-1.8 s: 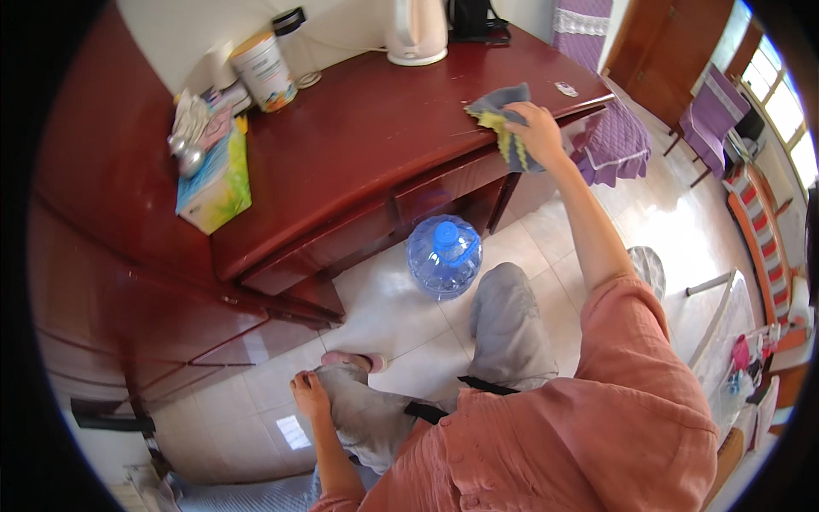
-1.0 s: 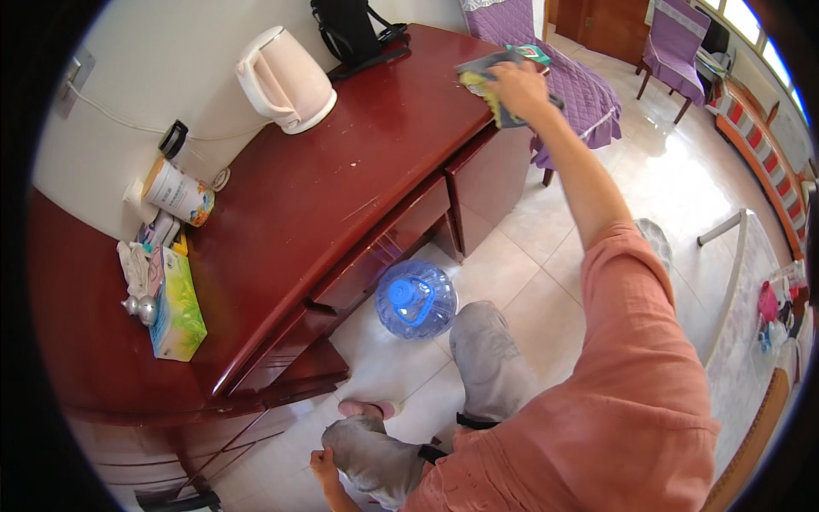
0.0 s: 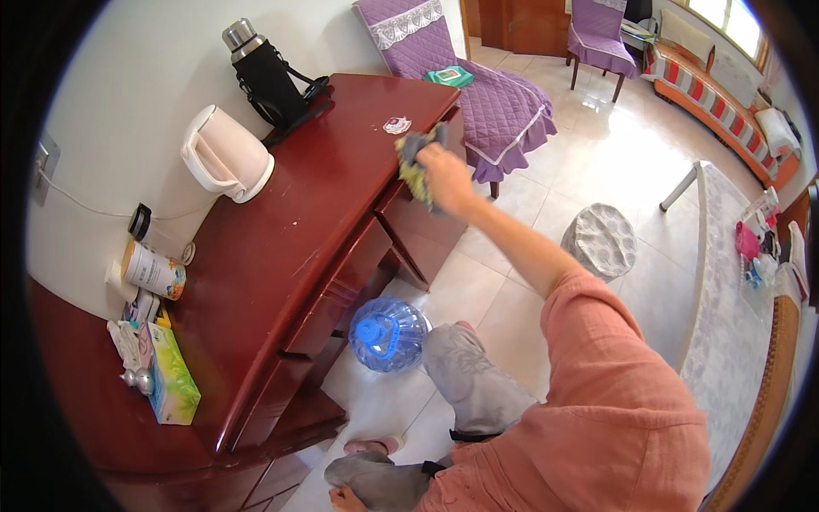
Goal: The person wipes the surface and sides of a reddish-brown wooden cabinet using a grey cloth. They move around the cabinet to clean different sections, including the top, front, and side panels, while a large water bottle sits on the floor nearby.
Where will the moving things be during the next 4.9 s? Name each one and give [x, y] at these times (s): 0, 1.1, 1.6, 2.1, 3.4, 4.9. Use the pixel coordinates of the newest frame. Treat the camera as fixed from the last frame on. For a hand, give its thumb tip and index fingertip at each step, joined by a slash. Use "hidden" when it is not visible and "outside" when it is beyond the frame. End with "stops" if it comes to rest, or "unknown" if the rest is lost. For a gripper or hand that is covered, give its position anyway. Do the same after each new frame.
grey and yellow cleaning cloth: [420, 163] [261, 342] [316, 323] [341, 288] [299, 350] [382, 198]
left hand: [346, 485]/[346, 490] [329, 477]/[330, 482] [330, 480]/[332, 488] [329, 478]/[330, 483] [330, 485]/[332, 491] [323, 467]/[325, 475]
right hand: [431, 172]/[416, 160] [280, 354]/[257, 342] [341, 317]/[314, 316] [350, 286]/[331, 269] [327, 348]/[289, 344] [385, 189]/[373, 174]

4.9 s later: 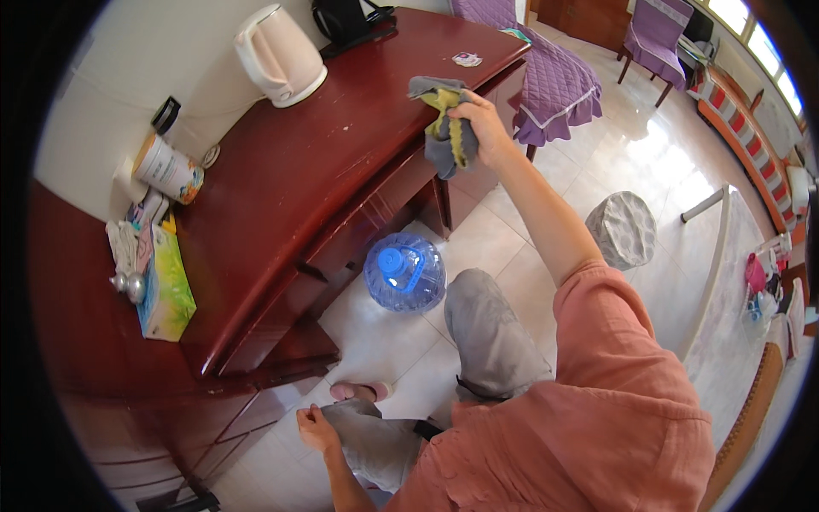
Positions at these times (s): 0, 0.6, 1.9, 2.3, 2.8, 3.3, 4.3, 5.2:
grey and yellow cleaning cloth: [444, 123] [456, 94] [526, 70] [475, 107] [436, 105] [263, 217] [362, 368] [355, 335]
left hand: [312, 404]/[313, 413] [279, 224]/[260, 206] [277, 231]/[266, 212] [279, 227]/[266, 210] [285, 223]/[266, 210] [331, 313]/[319, 300] [335, 374]/[338, 364] [354, 341]/[369, 311]
right hand: [450, 114]/[440, 98] [466, 93]/[457, 74] [533, 60]/[537, 54] [477, 127]/[473, 110] [448, 67]/[447, 57] [252, 243]/[249, 233] [359, 351]/[337, 346] [295, 334]/[280, 329]

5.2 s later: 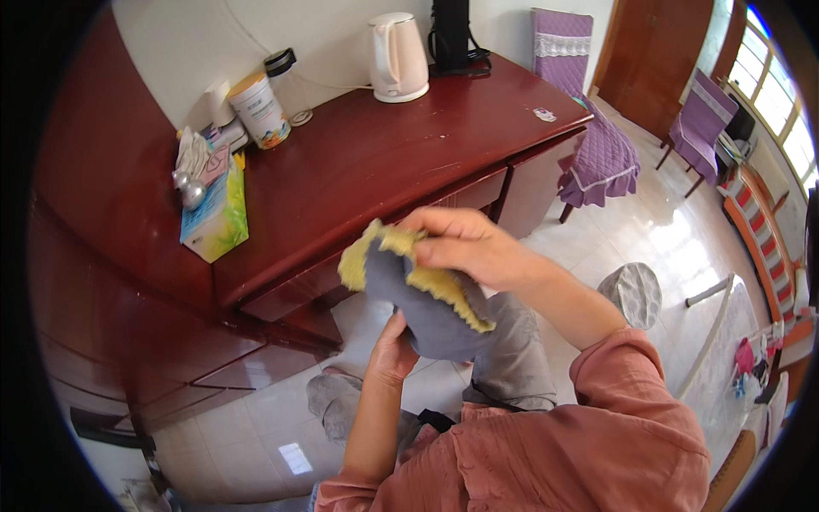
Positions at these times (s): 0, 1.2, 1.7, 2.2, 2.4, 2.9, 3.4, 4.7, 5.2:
grey and yellow cleaning cloth: [420, 292] [357, 189] [353, 188] [348, 187] [355, 179] [351, 183] [352, 178] [359, 195] [356, 204]
left hand: [401, 308]/[415, 291] [298, 229]/[297, 223] [290, 211]/[297, 206] [266, 185]/[275, 177] [278, 201]/[283, 192] [286, 238]/[291, 224] [251, 176]/[247, 165] [297, 196]/[305, 178] [290, 192]/[289, 180]
right hand: [413, 249]/[391, 247] [435, 204]/[437, 197] [430, 208]/[416, 204] [416, 139]/[405, 132] [429, 144]/[420, 134] [436, 162]/[428, 155] [409, 106]/[401, 97] [410, 138]/[405, 133] [394, 149]/[388, 138]

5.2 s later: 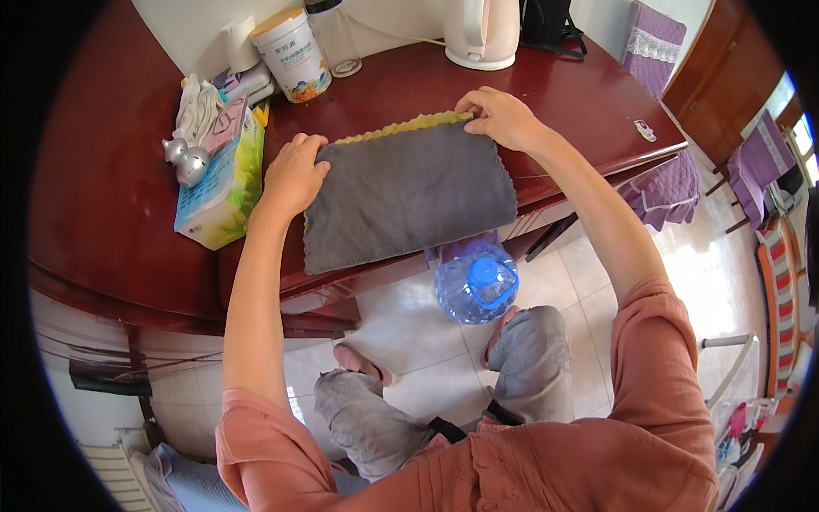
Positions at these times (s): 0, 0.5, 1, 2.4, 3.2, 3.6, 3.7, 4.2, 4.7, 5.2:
grey and yellow cleaning cloth: [409, 192] [382, 66] [384, 77] [387, 176] [385, 192] [505, 133] [557, 131] [417, 134] [489, 184] [485, 197]
left hand: [325, 165]/[324, 148] [245, 91]/[248, 75] [250, 89]/[252, 77] [327, 382]/[326, 379] [328, 381]/[327, 379] [326, 383]/[326, 381] [327, 384]/[327, 382] [331, 376]/[332, 375] stops
right hand: [468, 129]/[462, 113] [502, 43]/[496, 36] [521, 38]/[510, 31] [362, 227]/[370, 207] [339, 203]/[341, 160] [463, 131]/[472, 106] [524, 116]/[537, 98] [378, 142]/[399, 131] [458, 194]/[460, 158] [459, 205]/[461, 167]

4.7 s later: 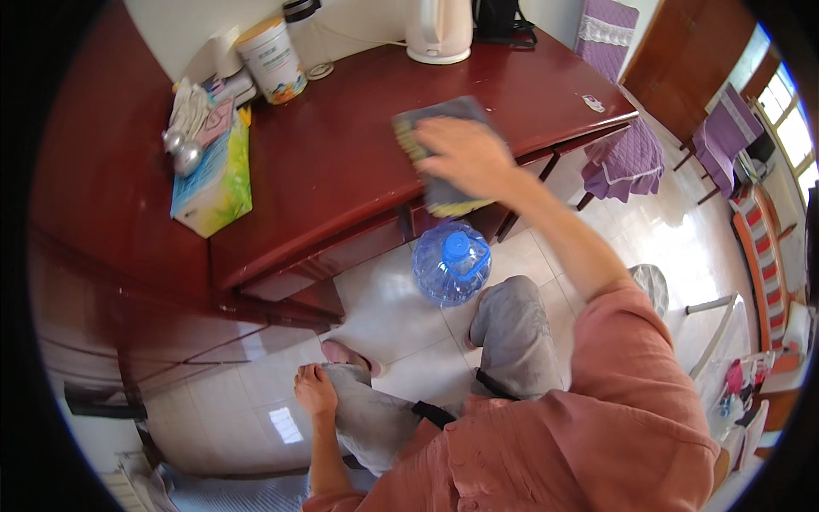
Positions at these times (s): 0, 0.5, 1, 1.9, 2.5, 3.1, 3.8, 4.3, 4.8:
grey and yellow cleaning cloth: [453, 156] [450, 167] [252, 255] [467, 163] [516, 139] [413, 149] [602, 112] [530, 109] [613, 125]
left hand: [318, 368]/[319, 369] [324, 366]/[323, 365] [318, 369]/[318, 369] [317, 367]/[318, 368] [322, 363]/[321, 363] [337, 174]/[319, 156] stops
right hand: [426, 166]/[426, 137] [428, 176]/[428, 143] [245, 283]/[220, 263] [456, 192]/[443, 162] [498, 137]/[497, 122] [389, 161]/[382, 142] [582, 99]/[584, 95] [512, 106]/[512, 98] [617, 113]/[634, 120]

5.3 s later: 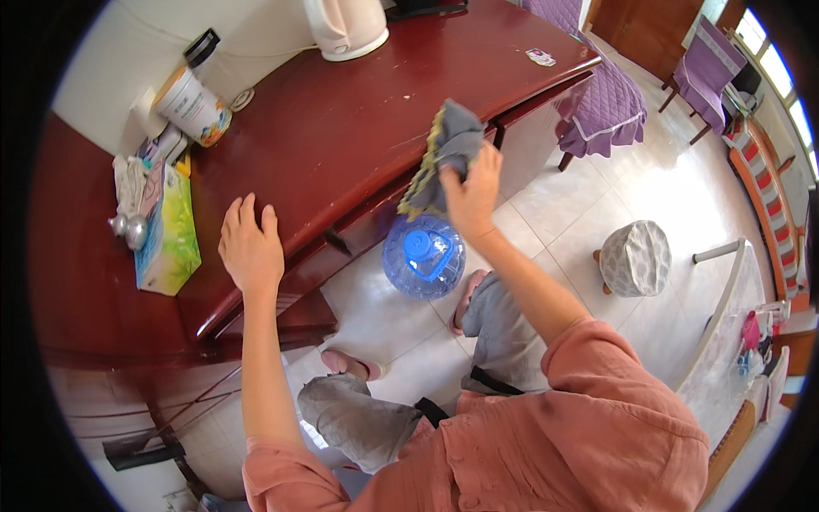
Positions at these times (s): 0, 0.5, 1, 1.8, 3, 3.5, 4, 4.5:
grey and yellow cleaning cloth: [444, 159] [404, 212] [282, 215] [222, 301] [313, 274] [335, 251] [366, 255] [441, 167]
left hand: [266, 210]/[247, 197] [261, 238]/[247, 223] [310, 404]/[305, 404] [308, 395]/[305, 394] [306, 408]/[304, 410] [375, 343]/[361, 342] [418, 383]/[414, 383] [394, 363]/[394, 367]
right hand: [447, 166]/[461, 146] [412, 198]/[413, 168] [279, 219]/[270, 202] [234, 318]/[197, 301] [327, 274]/[296, 266] [355, 251]/[325, 238] [377, 244]/[360, 223] [443, 177]/[444, 160]

